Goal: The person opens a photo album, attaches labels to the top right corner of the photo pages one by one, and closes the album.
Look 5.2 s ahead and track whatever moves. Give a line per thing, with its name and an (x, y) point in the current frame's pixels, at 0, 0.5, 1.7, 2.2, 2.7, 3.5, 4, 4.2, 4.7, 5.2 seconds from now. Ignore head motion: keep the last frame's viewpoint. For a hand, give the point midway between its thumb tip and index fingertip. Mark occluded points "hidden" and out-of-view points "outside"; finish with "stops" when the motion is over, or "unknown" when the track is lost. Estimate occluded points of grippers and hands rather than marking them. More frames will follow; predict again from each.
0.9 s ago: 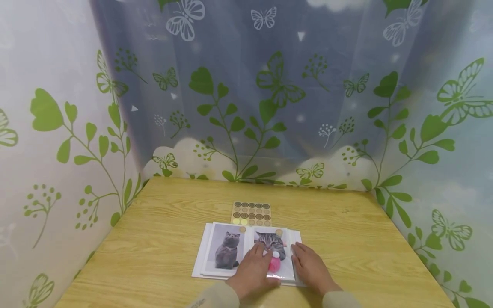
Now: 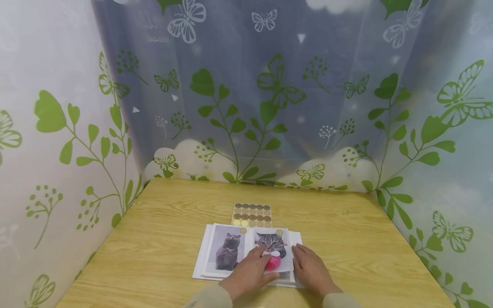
left hand: (274, 259) (271, 255) (266, 243) (267, 239) (249, 239) (216, 253) (211, 261) (209, 262) (203, 255) (210, 235)

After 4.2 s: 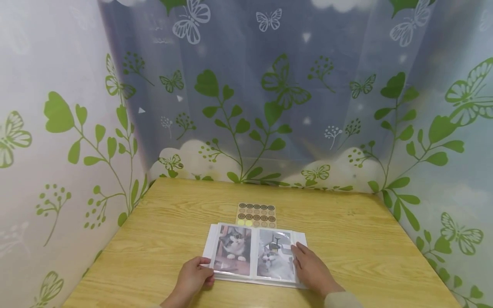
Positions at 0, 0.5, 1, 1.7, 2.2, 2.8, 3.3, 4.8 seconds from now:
left hand: (214, 262) (207, 255) (214, 234) (228, 212) (232, 207) (236, 213) (237, 219) (244, 205)
right hand: (291, 248) (291, 248) (294, 243) (285, 220) (280, 214) (276, 218) (273, 220) (281, 210)

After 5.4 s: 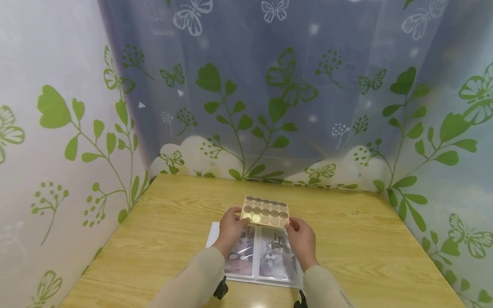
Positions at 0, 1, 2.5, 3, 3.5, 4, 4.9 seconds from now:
sheet of round stickers: (265, 213) (265, 216) (264, 215) (259, 218) stops
left hand: (245, 212) (251, 220) (258, 217) (256, 219) (258, 224) stops
right hand: (286, 218) (286, 222) (285, 222) (282, 222) (265, 225) (262, 228) (261, 229)

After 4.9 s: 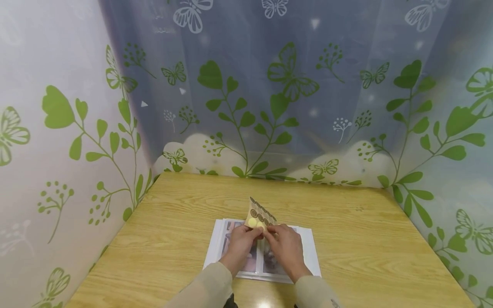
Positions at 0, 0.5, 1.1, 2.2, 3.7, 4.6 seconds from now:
sheet of round stickers: (262, 216) (262, 216) (262, 215) (259, 216) (257, 207) (257, 207)
round tan sticker: (264, 228) (265, 229) (265, 229) (283, 226) (282, 230) (274, 228)
left hand: (262, 224) (263, 224) (263, 224) (256, 217) (247, 212) (250, 238)
right hand: (264, 226) (264, 226) (266, 225) (285, 221) (285, 225) (276, 222)

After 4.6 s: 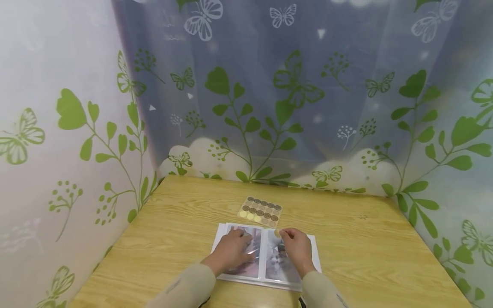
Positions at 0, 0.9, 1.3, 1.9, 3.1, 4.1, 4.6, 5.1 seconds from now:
round tan sticker: (277, 233) (267, 228) (262, 226) (258, 226) hidden hidden hidden hidden
left hand: (253, 243) (248, 250) stops
right hand: (280, 227) (269, 223) (263, 222) (259, 222) (250, 236) (251, 232) (250, 232) (250, 236)

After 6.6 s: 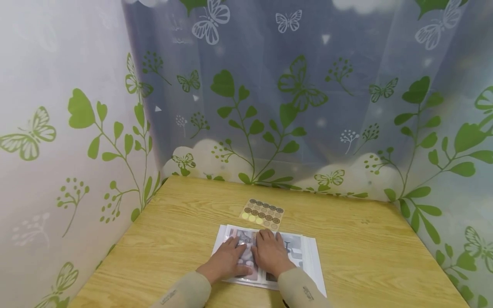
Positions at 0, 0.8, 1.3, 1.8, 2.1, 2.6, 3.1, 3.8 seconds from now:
right hand: (254, 235) (254, 235) (253, 236) (250, 239) (253, 240) (255, 241) (257, 242) (283, 228)

